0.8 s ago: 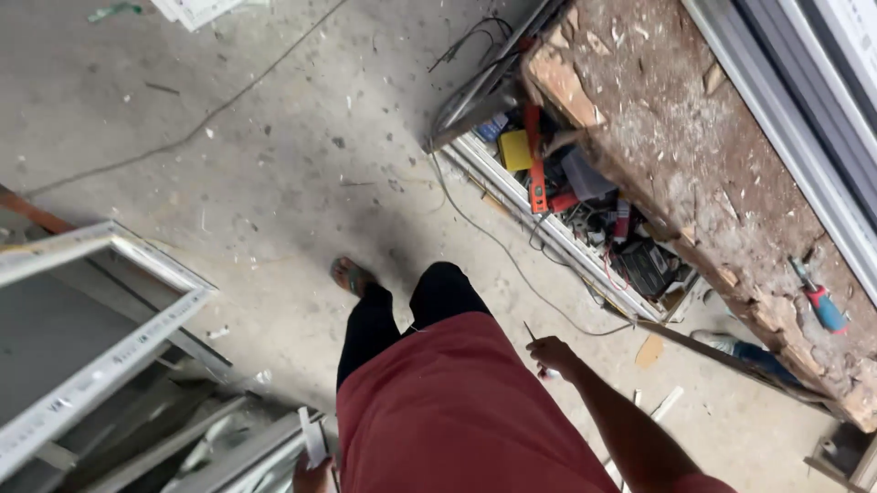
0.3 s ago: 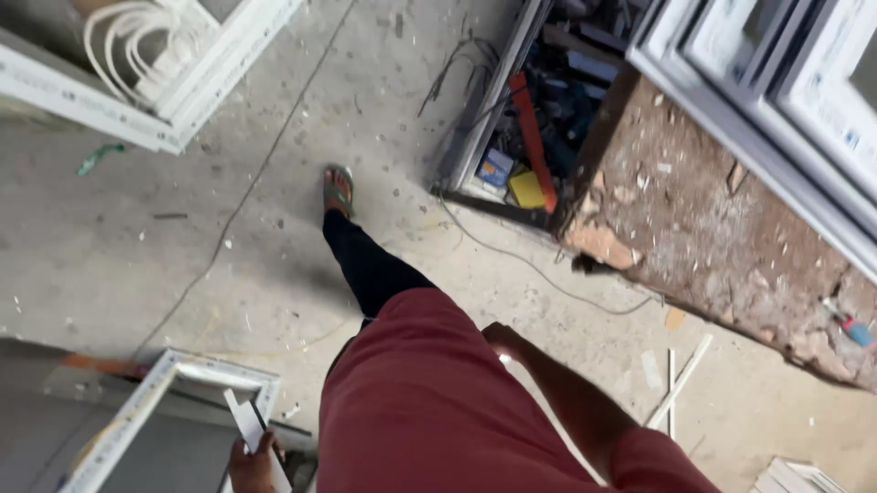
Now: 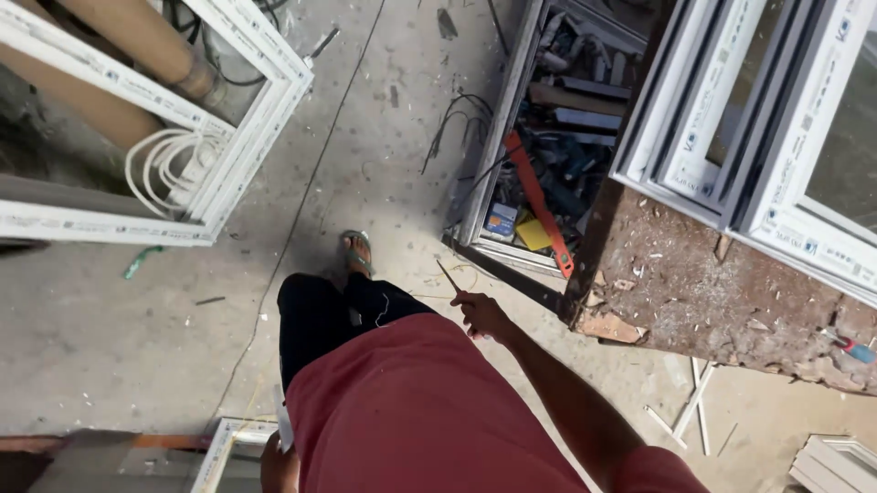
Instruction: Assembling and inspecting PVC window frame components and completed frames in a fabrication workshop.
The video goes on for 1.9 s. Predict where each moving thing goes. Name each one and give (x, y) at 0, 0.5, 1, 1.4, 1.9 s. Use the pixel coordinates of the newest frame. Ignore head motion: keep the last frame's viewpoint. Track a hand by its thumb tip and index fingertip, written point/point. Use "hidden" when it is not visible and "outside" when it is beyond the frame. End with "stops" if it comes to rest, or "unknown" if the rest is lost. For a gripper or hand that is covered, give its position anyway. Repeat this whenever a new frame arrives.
short white PVC profile piece: (284, 426) (179, 234) (192, 58) outside outside
red-handled screwdriver: (459, 293) (449, 287) (491, 162) (527, 53) (510, 8)
left hand: (300, 431)/(284, 426) (191, 244)/(182, 245) (205, 67)/(196, 72) outside outside
right hand: (465, 310)/(455, 312) (442, 278)/(433, 281) (438, 176)/(440, 176) (521, 57)/(527, 58) (503, 1)/(513, 12)

